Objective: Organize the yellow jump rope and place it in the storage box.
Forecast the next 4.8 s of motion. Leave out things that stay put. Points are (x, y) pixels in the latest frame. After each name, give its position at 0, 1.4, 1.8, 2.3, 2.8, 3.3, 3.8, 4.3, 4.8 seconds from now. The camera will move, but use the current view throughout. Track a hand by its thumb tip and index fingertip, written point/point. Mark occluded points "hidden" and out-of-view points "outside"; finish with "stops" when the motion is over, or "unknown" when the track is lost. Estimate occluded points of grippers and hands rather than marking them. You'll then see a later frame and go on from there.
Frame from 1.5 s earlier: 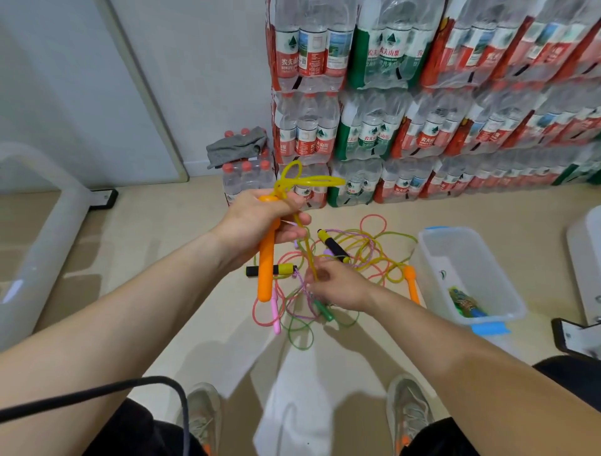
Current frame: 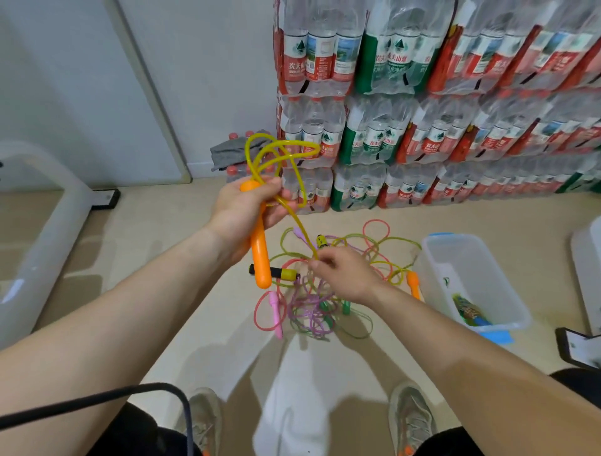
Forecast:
yellow jump rope with orange handles: (274, 193) (299, 206) (285, 201) (313, 230) (300, 221) (259, 202) (251, 190) (273, 197) (250, 205)
purple jump rope: (310, 308) (310, 308) (310, 308) (326, 290) (318, 282) (316, 273) (342, 308) (338, 318) (338, 318)
green jump rope: (331, 315) (331, 315) (331, 315) (334, 323) (332, 319) (327, 311) (336, 330) stops
left hand: (280, 181)/(278, 182) (309, 198)/(309, 198) (277, 230)/(282, 214) (330, 251)/(324, 221) (317, 213)/(307, 208) (261, 198)/(250, 191) (256, 177)/(247, 174) (275, 178)/(277, 181) (249, 203)/(243, 193)
right hand: (311, 262)/(321, 278) (318, 289)/(311, 287) (339, 241)/(334, 247) (350, 209)/(344, 218) (310, 258)/(318, 246) (331, 248)/(331, 232) (383, 281)/(381, 275) (314, 292)/(328, 298) (360, 245)/(372, 229)

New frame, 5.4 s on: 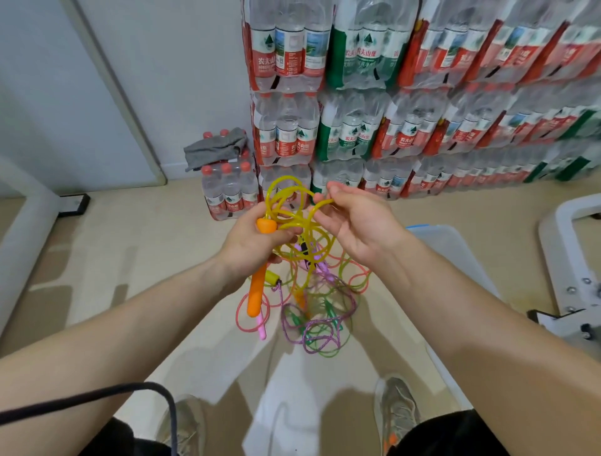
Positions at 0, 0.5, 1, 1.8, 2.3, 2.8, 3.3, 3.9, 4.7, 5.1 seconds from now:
yellow jump rope with orange handles: (286, 230) (284, 230) (268, 222) (247, 237) (271, 279) (282, 288) (289, 287) (276, 288) (295, 299) (299, 305)
left hand: (294, 233)/(291, 217) (303, 237)/(292, 217) (276, 196)/(267, 193) (247, 183)/(236, 189) (249, 241)/(224, 245) (279, 235)/(265, 253) (295, 232)/(311, 241) (312, 256)/(302, 262) (293, 252)/(312, 262) (300, 261)/(320, 269)
right hand: (326, 191)/(321, 185) (343, 172)/(320, 176) (355, 233)/(351, 236) (287, 294)/(288, 309) (327, 239)/(311, 256) (324, 223)/(319, 228) (294, 236)/(305, 238) (309, 237)/(298, 223) (313, 243)/(311, 238) (309, 248)/(309, 233)

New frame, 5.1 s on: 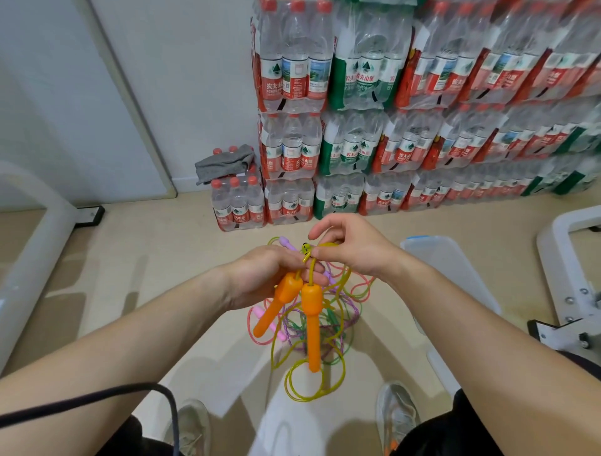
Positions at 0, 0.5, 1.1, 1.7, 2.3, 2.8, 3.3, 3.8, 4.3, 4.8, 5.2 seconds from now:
yellow jump rope with orange handles: (302, 306) (300, 307) (301, 282) (295, 279) (290, 281) (285, 277) (264, 259) (276, 242) (276, 249) (291, 278) (293, 285)
left hand: (304, 265)/(322, 273) (307, 274)/(317, 286) (300, 227)/(312, 235) (285, 219)/(296, 223) (287, 226)/(299, 221) (267, 214)/(269, 199) (244, 196)/(251, 203) (272, 212)/(250, 205) (269, 209)/(260, 207) (293, 253)/(305, 218) (295, 272)/(310, 231)
right hand: (312, 253)/(312, 239) (314, 245)/(350, 268) (323, 218)/(324, 238) (302, 240)/(300, 265) (291, 255)/(310, 276) (294, 254)/(292, 274) (256, 286)/(246, 255) (260, 305)/(269, 243) (279, 272)/(270, 287) (302, 296)/(326, 294) (315, 266)/(321, 272)

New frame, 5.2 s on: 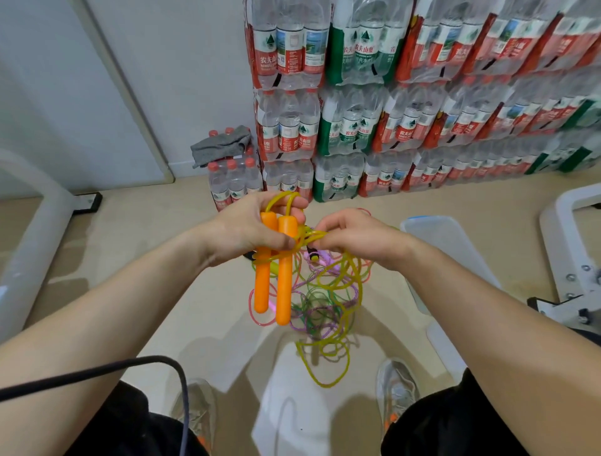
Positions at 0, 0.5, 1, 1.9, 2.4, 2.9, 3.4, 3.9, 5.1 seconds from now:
yellow jump rope with orange handles: (291, 263) (298, 260) (297, 260) (294, 266) (298, 262) (291, 258) (290, 272) (293, 279) (299, 266)
left hand: (292, 249)/(307, 208) (312, 228)/(304, 210) (299, 237)/(287, 230) (298, 242)/(281, 230) (301, 236)/(301, 223) (292, 226)/(294, 207) (300, 255)/(293, 241) (299, 262)/(293, 246) (290, 256)/(285, 240)
right hand: (313, 244)/(319, 251) (303, 217)/(306, 230) (307, 227)/(308, 227) (309, 236)/(316, 241) (316, 225)/(321, 219) (302, 221)/(296, 218) (308, 242)/(316, 249) (308, 244)/(324, 255) (311, 245)/(311, 228)

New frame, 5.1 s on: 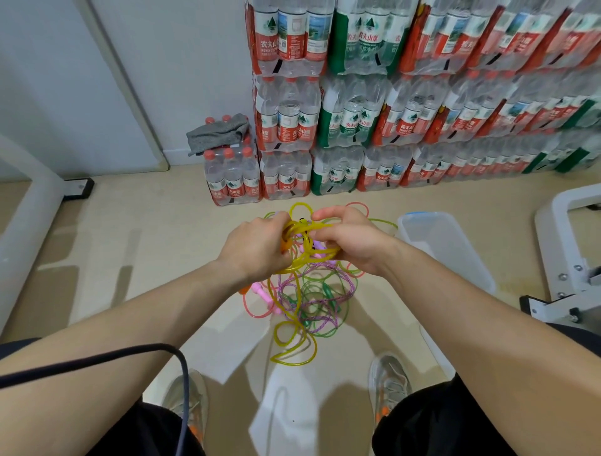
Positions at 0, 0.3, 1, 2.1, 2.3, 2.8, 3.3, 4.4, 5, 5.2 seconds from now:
yellow jump rope with orange handles: (296, 259) (292, 256) (290, 254) (280, 235) (275, 233) (268, 240) (268, 247) (284, 245) (275, 238) (274, 238)
left hand: (287, 248)/(282, 231) (286, 253)/(281, 234) (283, 253)/(276, 237) (256, 238)/(248, 223) (246, 235)/(239, 222) (226, 229)/(221, 216) (265, 232)/(256, 220) (275, 229)/(266, 219) (247, 219)/(240, 209) (247, 215)/(239, 208)
right hand: (309, 238)/(309, 220) (309, 227)/(308, 212) (327, 223)/(323, 225) (339, 205)/(345, 216) (336, 209)/(339, 209) (335, 230)/(344, 230) (316, 249)/(328, 222) (280, 281)/(289, 287) (305, 223)/(309, 260) (308, 239)/(331, 271)

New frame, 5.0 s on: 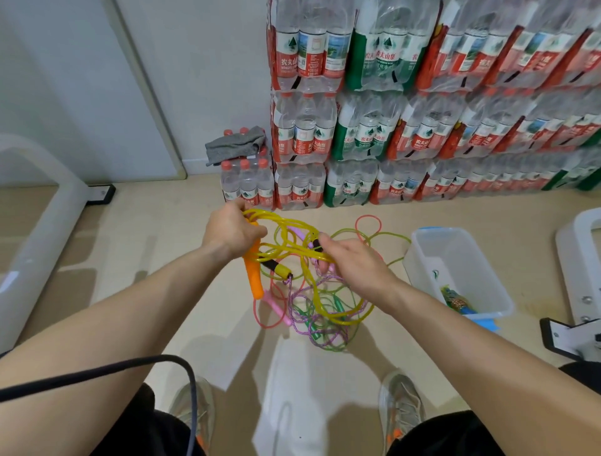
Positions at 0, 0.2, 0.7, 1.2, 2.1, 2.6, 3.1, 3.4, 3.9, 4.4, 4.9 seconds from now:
yellow jump rope with orange handles: (289, 249) (289, 250) (303, 267) (285, 258) (299, 270) (299, 271) (303, 273) (305, 274) (304, 273) (307, 269) (304, 275)
left hand: (262, 230)/(256, 219) (263, 226)/(255, 218) (295, 239)/(286, 230) (240, 233)/(229, 220) (309, 248)/(304, 236) (314, 242)/(308, 241) (312, 239)/(304, 238) (310, 239)/(305, 240) (309, 240)/(302, 244) (313, 240)/(303, 236) (308, 238)/(297, 236)
right hand: (320, 236)/(323, 273) (323, 252)/(345, 284) (301, 257)/(304, 282) (323, 264)/(333, 286) (312, 237)/(308, 264) (314, 240)/(303, 262) (313, 241)/(302, 262) (312, 238)/(300, 259) (310, 240)/(305, 240) (329, 230)/(325, 247) (337, 247)/(333, 255)

